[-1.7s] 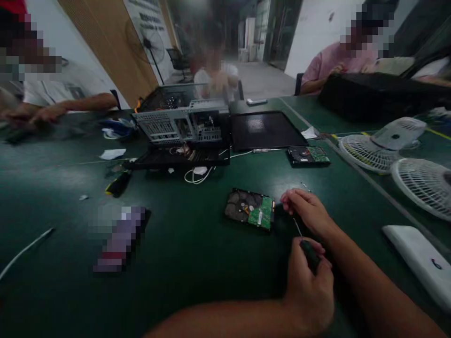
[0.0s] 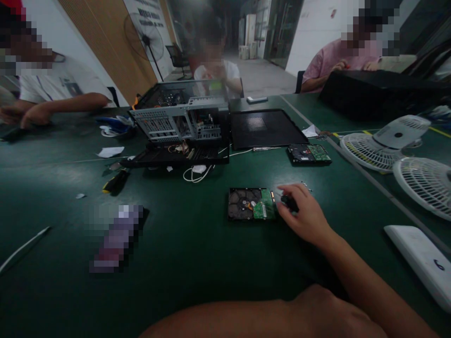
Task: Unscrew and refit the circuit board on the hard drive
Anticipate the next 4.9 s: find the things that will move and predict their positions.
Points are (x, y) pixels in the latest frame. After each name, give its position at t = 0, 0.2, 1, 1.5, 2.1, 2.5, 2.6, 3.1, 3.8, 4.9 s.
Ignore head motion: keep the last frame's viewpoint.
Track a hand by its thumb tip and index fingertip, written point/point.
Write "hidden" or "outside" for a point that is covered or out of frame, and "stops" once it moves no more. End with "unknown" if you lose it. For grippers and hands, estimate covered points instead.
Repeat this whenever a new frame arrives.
dark green-handled screwdriver: (288, 201) (320, 181) (326, 185) (326, 187) (323, 186) (325, 184) (316, 184) (278, 177) (275, 180) (293, 176)
right hand: (280, 203)/(279, 188) (311, 184)/(321, 166) (314, 189)/(314, 189) (316, 190)/(315, 189) (312, 189)/(312, 189) (311, 186)/(311, 186) (302, 186)/(303, 186) (271, 188)/(270, 188) (269, 189)/(267, 190) (286, 178)/(299, 166)

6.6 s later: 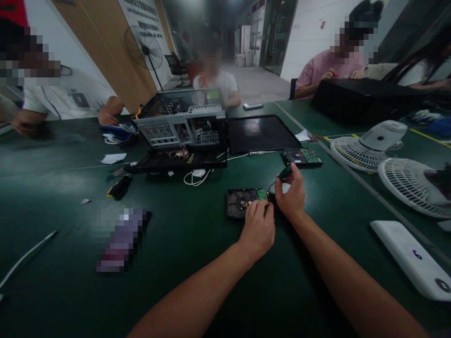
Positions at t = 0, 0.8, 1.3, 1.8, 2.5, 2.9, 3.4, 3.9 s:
hard drive with green circuit board: (247, 203) (249, 199) (248, 200) (249, 200) (249, 200) (249, 199) (260, 207) (253, 204)
dark green-handled screwdriver: (284, 175) (289, 175) (288, 176) (285, 175) (282, 179) (280, 179) (277, 179) (262, 173)
left hand: (271, 219)/(275, 203) (270, 216)/(276, 205) (269, 216)/(274, 205) (269, 215)/(273, 205) (270, 215)/(275, 206) (270, 215)/(275, 206) (278, 179)/(277, 167) (271, 172)/(276, 169)
right hand: (277, 180)/(292, 163) (283, 180)/(297, 164) (283, 182)/(297, 166) (282, 182)/(293, 165) (278, 185)/(289, 170) (276, 185)/(287, 170) (273, 186)/(283, 168) (262, 200)/(269, 194)

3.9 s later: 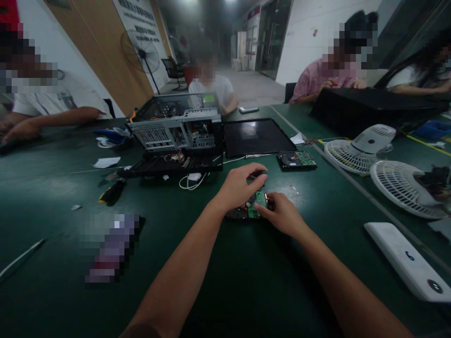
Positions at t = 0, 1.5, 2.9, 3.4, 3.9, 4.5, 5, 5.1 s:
dark green-handled screwdriver: (256, 177) (241, 176) (242, 174) stops
left hand: (265, 176)/(270, 173) (235, 170)/(244, 167) (249, 175)/(246, 167) (247, 172)/(247, 169) (250, 179)/(253, 169) (250, 176)/(251, 166) stops
right hand: (258, 204)/(265, 197) (254, 200)/(253, 189) stops

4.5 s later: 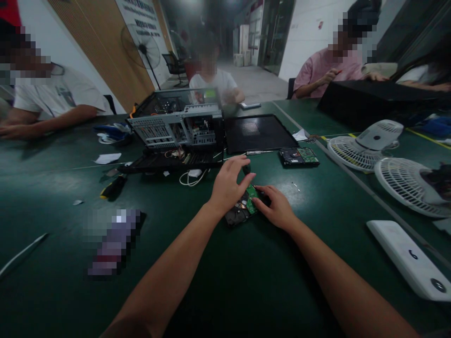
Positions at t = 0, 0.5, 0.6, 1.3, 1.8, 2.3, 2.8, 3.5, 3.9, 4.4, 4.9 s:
left hand: (251, 172)/(251, 161) (249, 169)/(252, 160) (251, 170)/(251, 162) (250, 170)/(252, 165) (252, 171)/(250, 166) (248, 170)/(255, 161) (246, 169)/(253, 164) (251, 171)/(248, 165) (242, 167)/(248, 161) (248, 170)/(248, 165) (247, 168)/(250, 164)

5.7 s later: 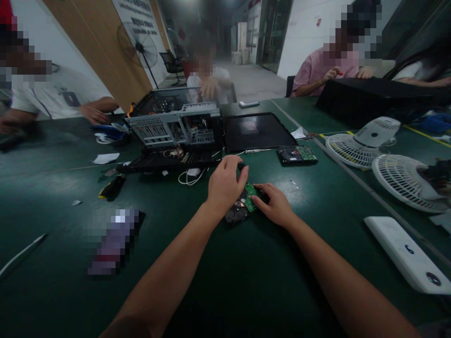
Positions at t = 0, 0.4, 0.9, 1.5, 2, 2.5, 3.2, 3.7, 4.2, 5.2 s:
left hand: (244, 168)/(243, 163) (243, 166)/(247, 162) (250, 169)/(243, 168) (243, 167)/(248, 160) (251, 170)/(251, 167) (247, 169)/(253, 163) (251, 170)/(249, 167) (248, 168)/(251, 164) (253, 171)/(252, 169) (253, 172)/(255, 163)
right hand: (253, 196)/(252, 185) (253, 196)/(252, 185) (253, 197)/(252, 185) (253, 197)/(252, 185) (253, 197)/(252, 185) (253, 197)/(252, 185) (253, 197)/(252, 185) (253, 196)/(255, 179) (253, 197)/(250, 178) (255, 194)/(256, 177)

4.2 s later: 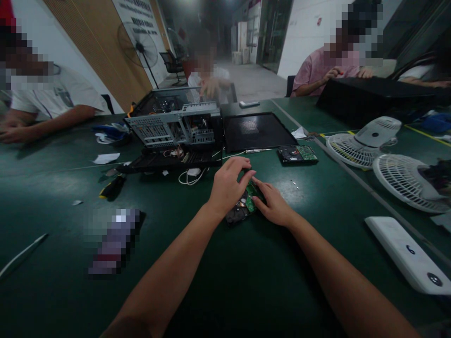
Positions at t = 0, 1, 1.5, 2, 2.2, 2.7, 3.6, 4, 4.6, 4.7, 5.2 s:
hard drive with green circuit board: (242, 205) (248, 205) (248, 205) (242, 204) (242, 204) (242, 204) (252, 200) (255, 199) stops
dark green-handled screwdriver: (246, 172) (249, 170) (271, 179) (280, 181) (279, 181) (281, 181) (285, 177) (293, 173) (288, 173) stops
left hand: (253, 171)/(252, 169) (254, 172)/(255, 163) (267, 183)/(269, 170) (265, 218)/(273, 204) (274, 225)/(272, 202) (278, 221)/(269, 196) (289, 235)/(283, 205) (283, 230)/(285, 209) stops
right hand: (254, 197)/(251, 178) (256, 194)/(257, 177) (271, 184)/(271, 176) (275, 179)/(276, 172) (274, 179)/(273, 174) (274, 180)/(273, 174) (276, 181)/(295, 161) (285, 181)/(302, 161) (281, 181)/(297, 161) stops

